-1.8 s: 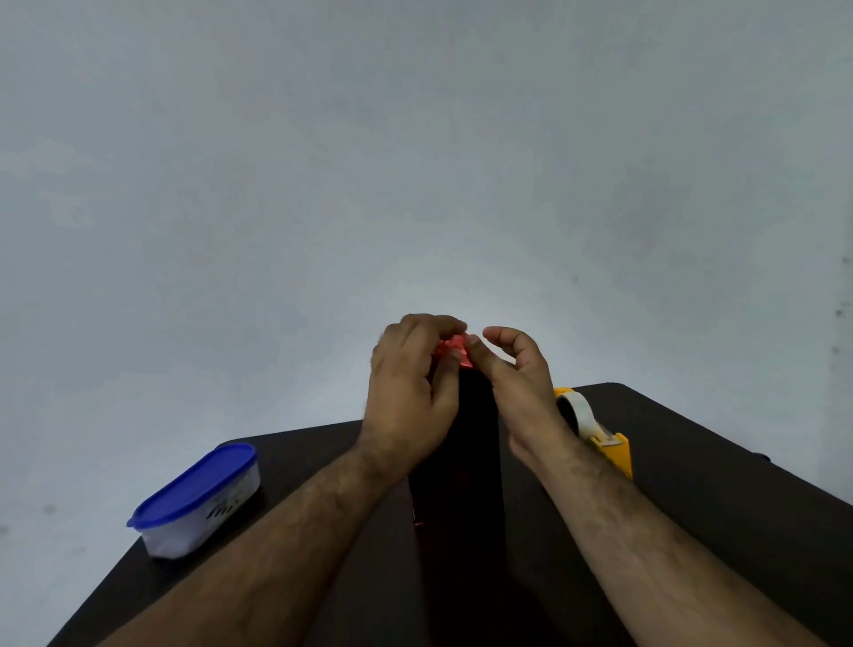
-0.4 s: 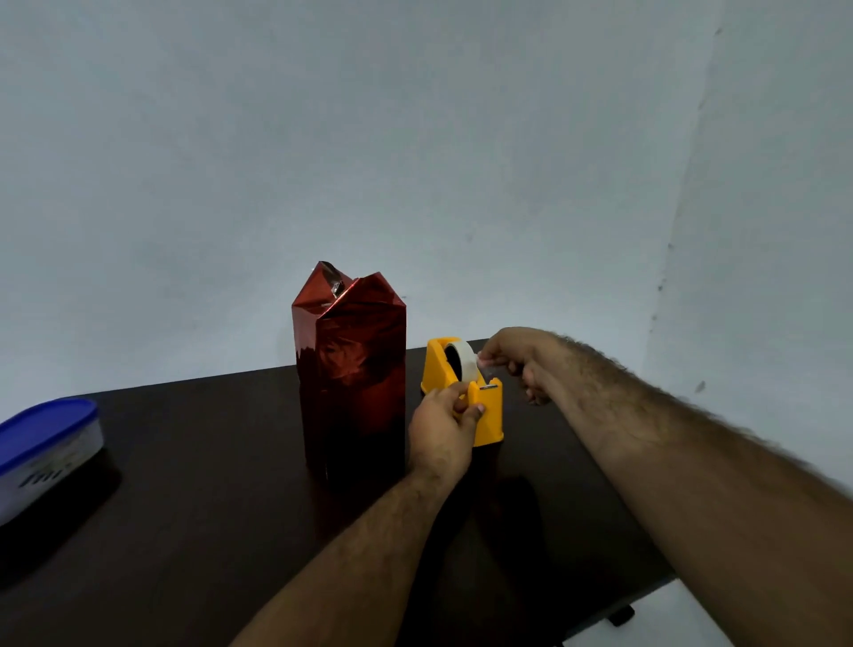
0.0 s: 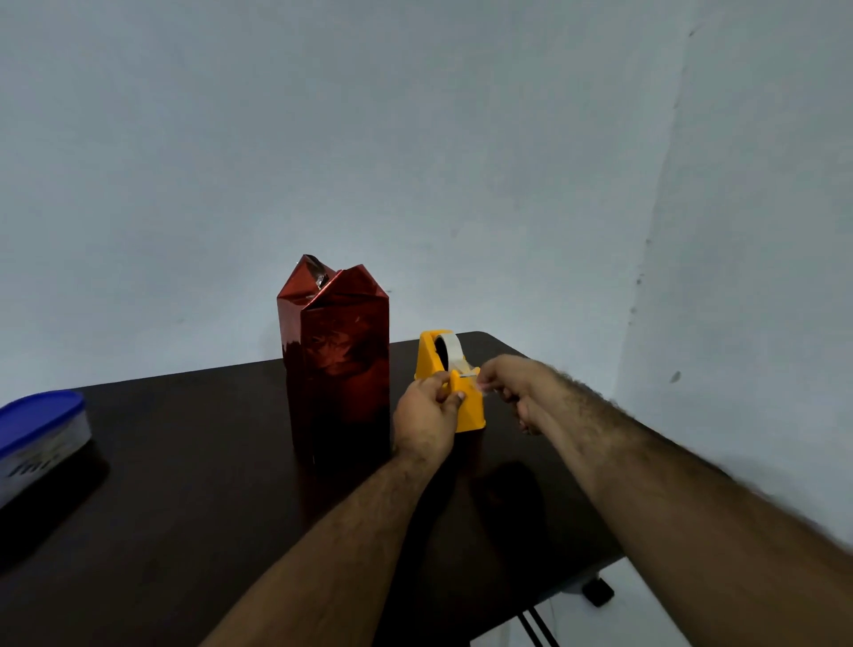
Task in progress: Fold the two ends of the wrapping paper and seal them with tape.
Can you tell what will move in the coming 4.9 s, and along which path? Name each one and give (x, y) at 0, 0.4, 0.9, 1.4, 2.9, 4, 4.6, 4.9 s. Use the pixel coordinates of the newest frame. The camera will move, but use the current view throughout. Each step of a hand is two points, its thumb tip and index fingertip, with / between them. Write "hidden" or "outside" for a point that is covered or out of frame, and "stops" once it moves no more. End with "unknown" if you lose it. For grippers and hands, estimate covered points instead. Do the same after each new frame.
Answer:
box wrapped in red foil paper: (337, 367) (337, 367) (337, 367) (337, 367) (358, 373) (355, 384) stops
piece of clear tape: hidden (475, 387) (453, 368) (388, 291) (290, 317) (319, 300) (320, 307) (318, 307)
left hand: (457, 387)/(442, 367) (457, 387)/(441, 369) (447, 379)/(447, 371) (384, 303)/(387, 304) (342, 336)/(262, 246) (306, 302)/(303, 302) (309, 311)/(303, 311) (309, 306)/(295, 308)
right hand: (481, 389)/(490, 390) (476, 395)/(485, 390) (460, 371)/(471, 365) (382, 283)/(383, 288) (328, 301)/(336, 294) (334, 311)/(341, 300) (337, 305)/(340, 302) (308, 294)/(329, 302)

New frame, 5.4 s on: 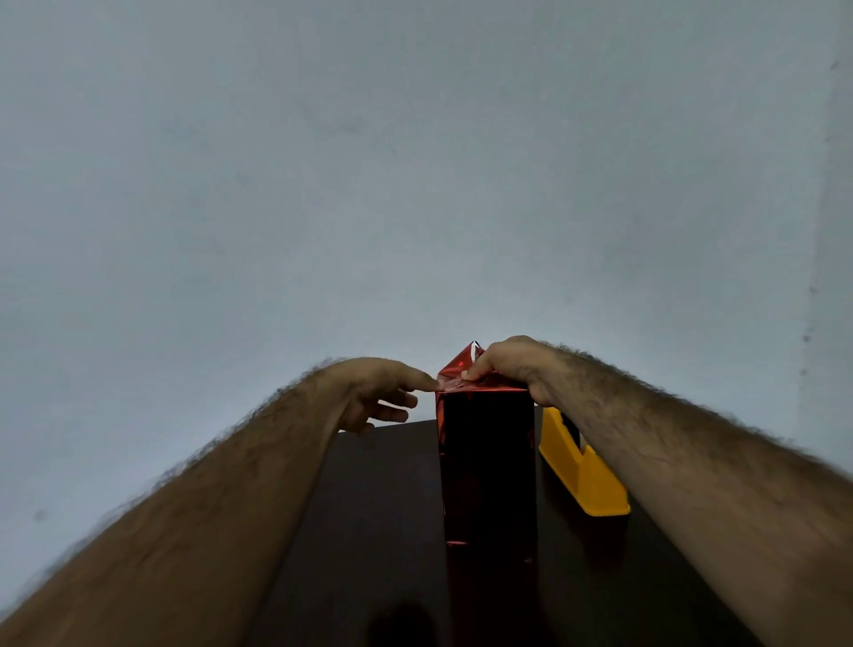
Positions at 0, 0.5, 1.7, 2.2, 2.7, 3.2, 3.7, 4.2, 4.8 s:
piece of clear tape: hidden hidden hidden hidden hidden (616, 466) (599, 428) (560, 407) (490, 340)
left hand: (442, 391)/(424, 396) (438, 409)/(419, 376) (596, 459)/(581, 451) (596, 459)/(581, 445) (596, 461)/(577, 444) (595, 461)/(580, 445) (585, 449)/(601, 447) (551, 402)/(549, 423) (480, 331)/(482, 339)
right hand: (464, 382)/(474, 377) (464, 382)/(477, 375) (607, 437)/(623, 439) (611, 429)/(611, 434) (620, 461)/(621, 465) (632, 466)/(645, 464) (606, 436)/(616, 426) (570, 406)/(571, 410) (514, 359)/(516, 366)

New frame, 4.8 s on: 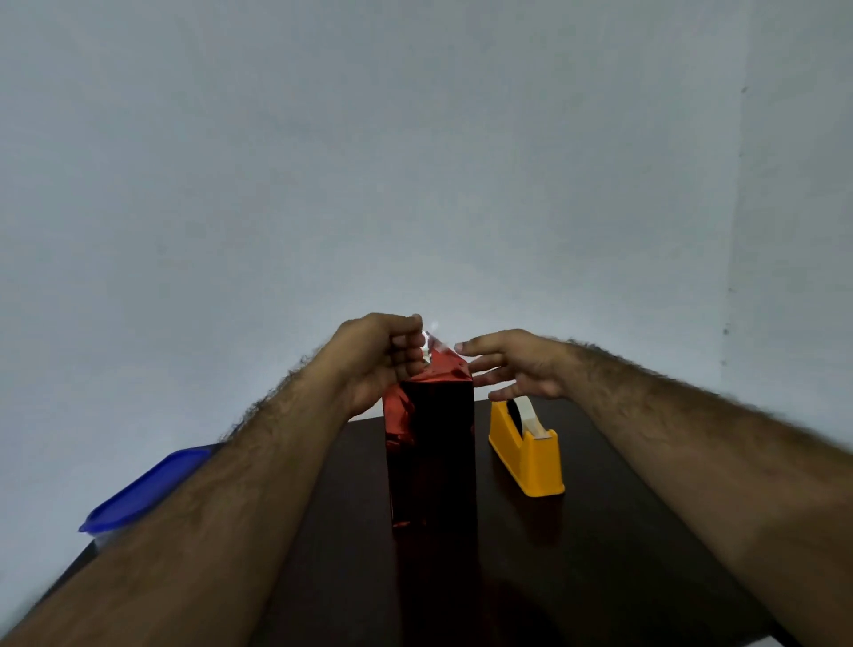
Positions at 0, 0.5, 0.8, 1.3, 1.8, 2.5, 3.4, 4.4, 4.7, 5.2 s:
box wrapped in red foil paper: (431, 443) (431, 446) (430, 444) (438, 453) (443, 460) (447, 464) (439, 465) stops
piece of clear tape: (431, 335) (428, 353) (439, 351) (402, 344) (423, 354) (425, 366) (424, 366) (441, 377) (429, 378) (426, 379)
left hand: (422, 327)/(423, 334) (417, 339)/(419, 343) (424, 342)/(436, 350) (388, 331)/(394, 337) (407, 338)/(411, 343) (422, 345)/(424, 346) (435, 355)/(438, 357) (447, 384)/(435, 364) (435, 379)/(416, 359) (413, 374)/(402, 343)
right hand: (455, 353)/(461, 359) (451, 375)/(456, 376) (454, 354)/(453, 375) (436, 373)/(444, 383) (475, 416)/(434, 346) (461, 422)/(454, 378) (439, 410)/(446, 380) (444, 415)/(456, 381) (440, 411)/(433, 362) (440, 416)/(441, 378)

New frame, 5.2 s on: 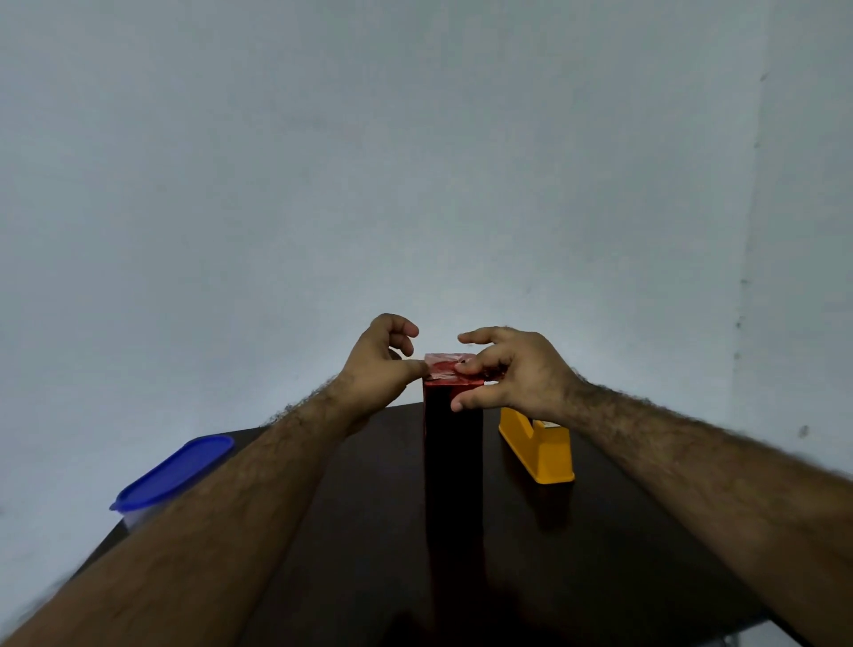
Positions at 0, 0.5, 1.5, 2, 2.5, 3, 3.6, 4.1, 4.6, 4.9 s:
left hand: (427, 363)/(417, 333) (421, 350)/(420, 334) (475, 358)/(465, 344) (428, 362)/(430, 351) (439, 355)/(430, 347) (439, 351)/(441, 335) (427, 365)/(444, 363) (458, 389)/(453, 350) (450, 387)/(435, 349) (444, 395)/(426, 331)
right hand: (455, 403)/(455, 366) (447, 404)/(450, 360) (486, 362)/(485, 355) (455, 362)/(455, 343) (474, 348)/(471, 336) (462, 355)/(462, 329) (444, 398)/(449, 363) (454, 388)/(448, 349) (444, 387)/(438, 365) (439, 389)/(439, 366)

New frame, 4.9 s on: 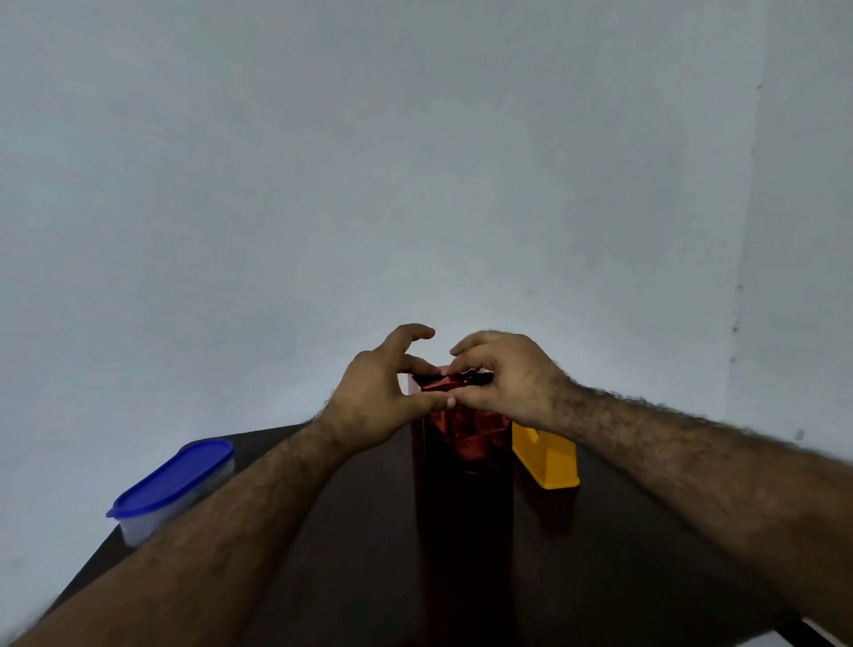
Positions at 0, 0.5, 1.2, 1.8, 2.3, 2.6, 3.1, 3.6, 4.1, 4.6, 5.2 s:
left hand: (453, 400)/(434, 335) (418, 348)/(436, 343) (445, 381)/(464, 368) (440, 368)/(452, 352) (447, 378)/(459, 369) (450, 378)/(465, 371) (462, 381)/(481, 366) (456, 379)/(473, 365) (458, 374)/(479, 363) (453, 375)/(472, 373) (451, 377)/(464, 374)
right hand: (447, 394)/(446, 371) (448, 396)/(443, 371) (474, 400)/(462, 363) (471, 401)/(450, 366) (480, 401)/(461, 369) (481, 401)/(464, 373) (497, 387)/(487, 347) (566, 411)/(570, 414) (558, 411)/(557, 411) (565, 428)/(580, 419) (581, 464)/(581, 453)

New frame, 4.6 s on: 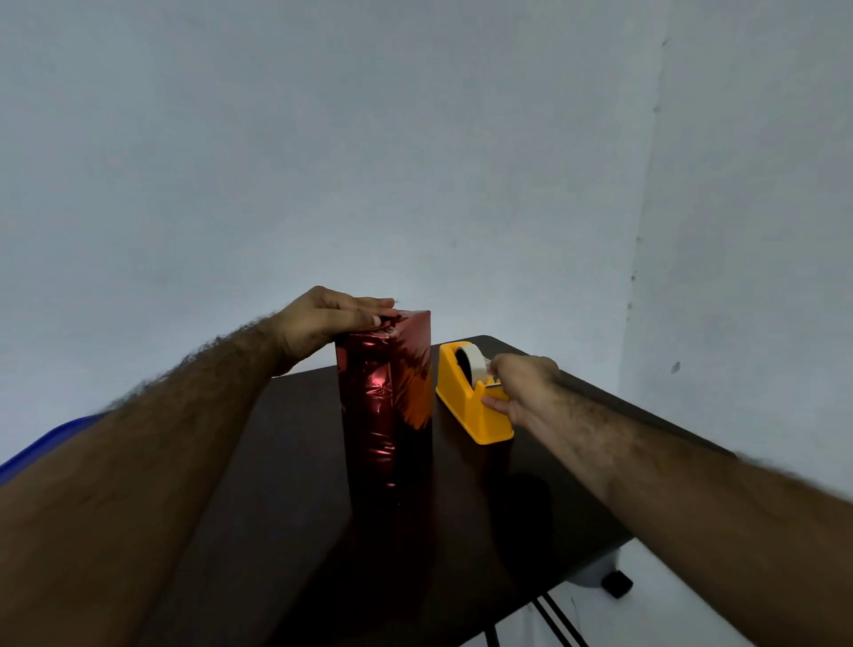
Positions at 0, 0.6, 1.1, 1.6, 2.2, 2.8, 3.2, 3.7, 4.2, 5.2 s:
piece of clear tape: hidden (496, 394) (494, 394) (503, 425) (398, 293) (370, 317) (378, 329) (383, 336) stops
left hand: (375, 325)/(394, 322) (371, 327)/(387, 324) (378, 328)/(394, 320) (381, 333)/(395, 323) (376, 332)/(393, 322) (372, 331)/(382, 336) (364, 335)/(378, 332) (372, 332)/(388, 308) (375, 331)/(386, 323) (380, 326)/(387, 304)
right hand: (488, 373)/(502, 364) (502, 406)/(502, 396) (491, 384)/(505, 396) (498, 426)/(514, 422) (403, 294)/(407, 298) (384, 308)/(389, 310) (387, 328)/(394, 324) (386, 338)/(407, 306) (389, 330)/(409, 305) (395, 329)/(416, 319)

